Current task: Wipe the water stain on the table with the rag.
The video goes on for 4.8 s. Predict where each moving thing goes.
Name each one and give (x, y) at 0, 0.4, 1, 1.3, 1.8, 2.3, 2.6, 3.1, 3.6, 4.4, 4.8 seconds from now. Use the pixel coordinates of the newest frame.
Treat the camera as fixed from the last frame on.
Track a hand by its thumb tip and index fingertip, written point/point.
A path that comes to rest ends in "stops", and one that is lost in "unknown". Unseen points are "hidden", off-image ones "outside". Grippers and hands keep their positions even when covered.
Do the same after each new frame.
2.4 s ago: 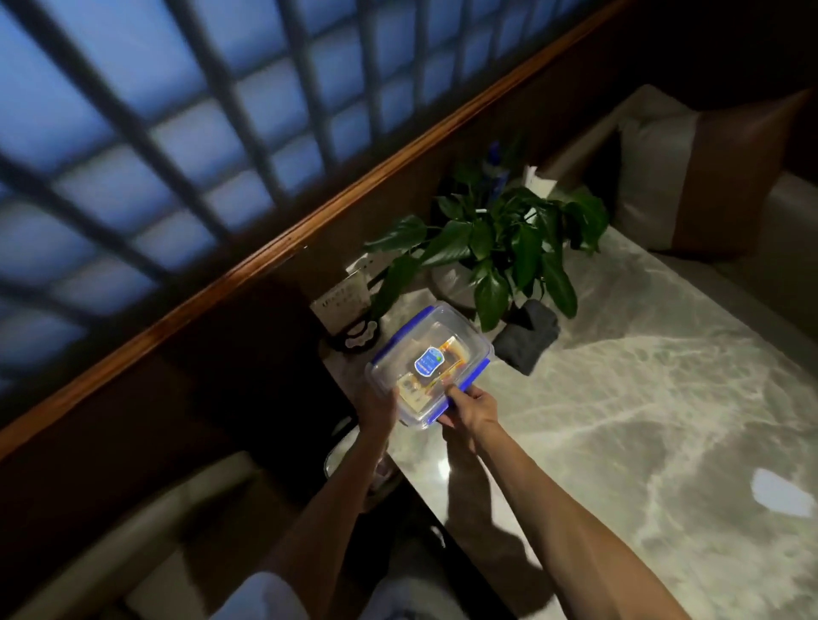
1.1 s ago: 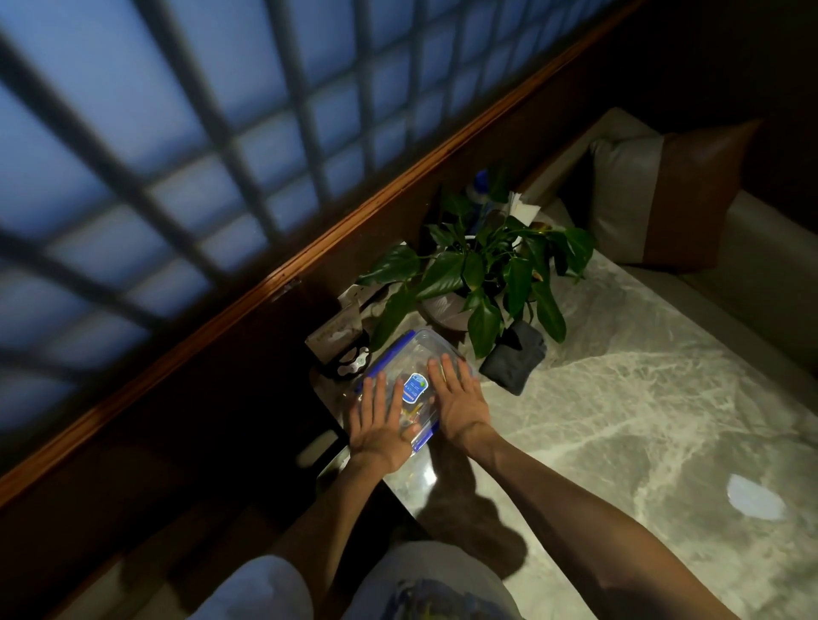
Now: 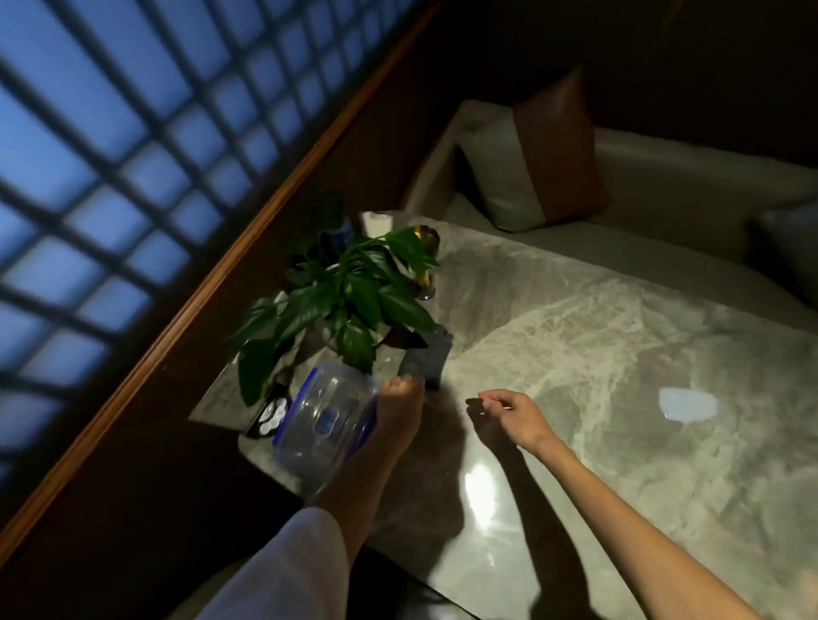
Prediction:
dark gray rag: (426, 355) (426, 355) (453, 343) (553, 409) (770, 525) (733, 512) (810, 482) (756, 413) (707, 405) (679, 403) (673, 394)
left hand: (423, 410)/(414, 401) (419, 375)/(427, 358) (441, 348)/(446, 347) (549, 406)/(554, 404) (776, 576)/(764, 543) (591, 477)/(569, 453) (577, 473)/(577, 434) (577, 466)/(577, 430) stops
right hand: (484, 403)/(478, 400) (494, 402)/(484, 399) (491, 365)/(487, 361) (584, 382)/(549, 395) (817, 545)/(756, 519) (771, 521)/(739, 499) outside/(811, 476) (727, 389)/(749, 400) (674, 395)/(700, 380) (628, 394)/(661, 376) (634, 373)/(674, 366)

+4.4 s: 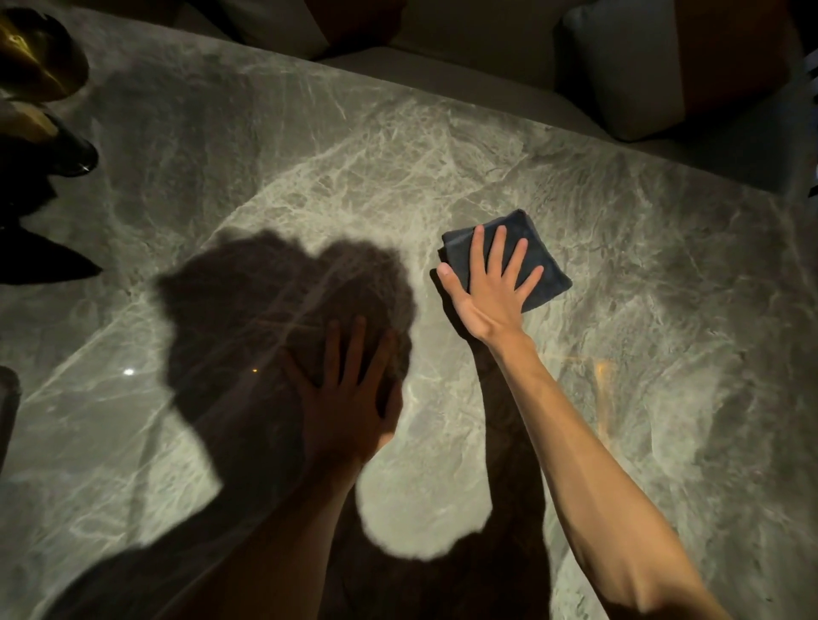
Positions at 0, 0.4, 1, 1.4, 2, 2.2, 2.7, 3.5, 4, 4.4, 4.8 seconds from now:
dark gray rag: (505, 261) (497, 250) (520, 233) (549, 295) (504, 309) (543, 269) (517, 225) (544, 278) (501, 205) (451, 247) (547, 296)
right hand: (443, 266)/(481, 230) (449, 232)/(495, 213) (478, 220)/(498, 194) (527, 295)/(543, 263) (476, 325)/(481, 283) (504, 259)/(526, 230) (486, 215)/(512, 188) (512, 277)/(526, 245) (466, 197)/(484, 168) (411, 264)/(417, 228) (516, 310)/(520, 273)

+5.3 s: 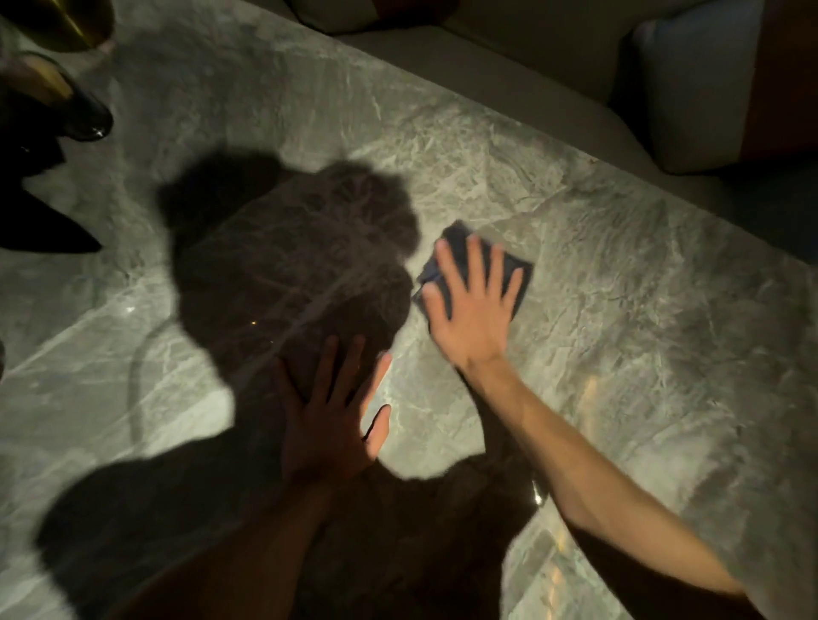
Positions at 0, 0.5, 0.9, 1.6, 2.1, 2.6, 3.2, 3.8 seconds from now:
dark gray rag: (473, 277) (545, 302) (506, 223) (564, 290) (516, 346) (490, 293) (475, 239) (442, 290)
right hand: (432, 289)/(446, 249) (513, 308)/(525, 271) (471, 223)/(489, 189) (535, 278)/(556, 249) (482, 363)/(482, 321) (449, 309)/(455, 268) (434, 251)/(440, 211) (401, 308)/(397, 269)

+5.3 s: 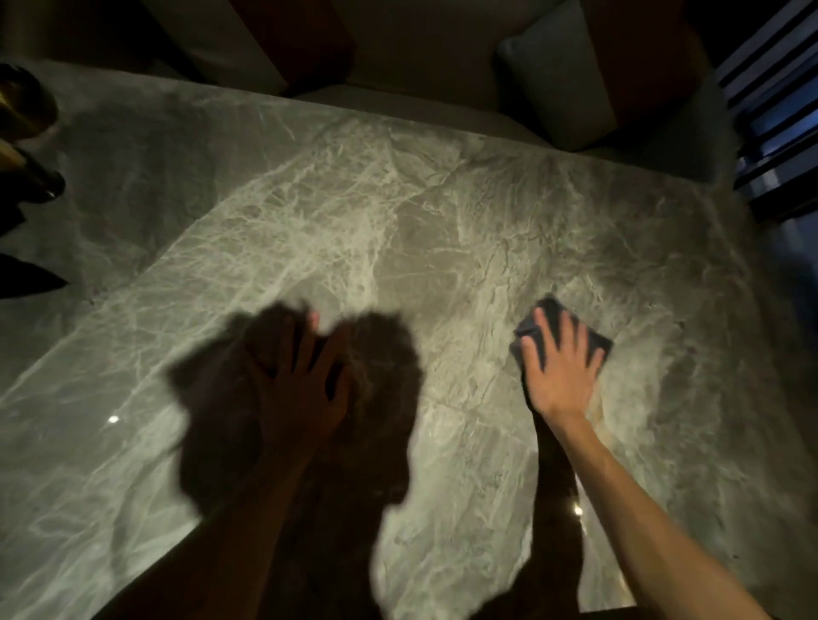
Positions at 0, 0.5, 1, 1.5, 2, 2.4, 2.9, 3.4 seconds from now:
dark gray rag: (561, 345) (466, 400) (480, 337) (519, 362) (624, 345) (544, 391) (405, 348) (216, 228)
left hand: (346, 373)/(341, 332) (336, 370)/(333, 333) (340, 373)/(338, 326) (458, 361)/(474, 366) (579, 327)/(562, 313) (516, 425)/(522, 395) (321, 399)/(349, 336) (227, 333)/(242, 250)
right hand: (528, 339)/(542, 312) (449, 448)/(426, 413) (450, 358)/(441, 327) (558, 296)/(492, 325) (692, 289)/(607, 302) (582, 370)/(559, 354) (469, 328)/(450, 298) (192, 220)/(206, 229)

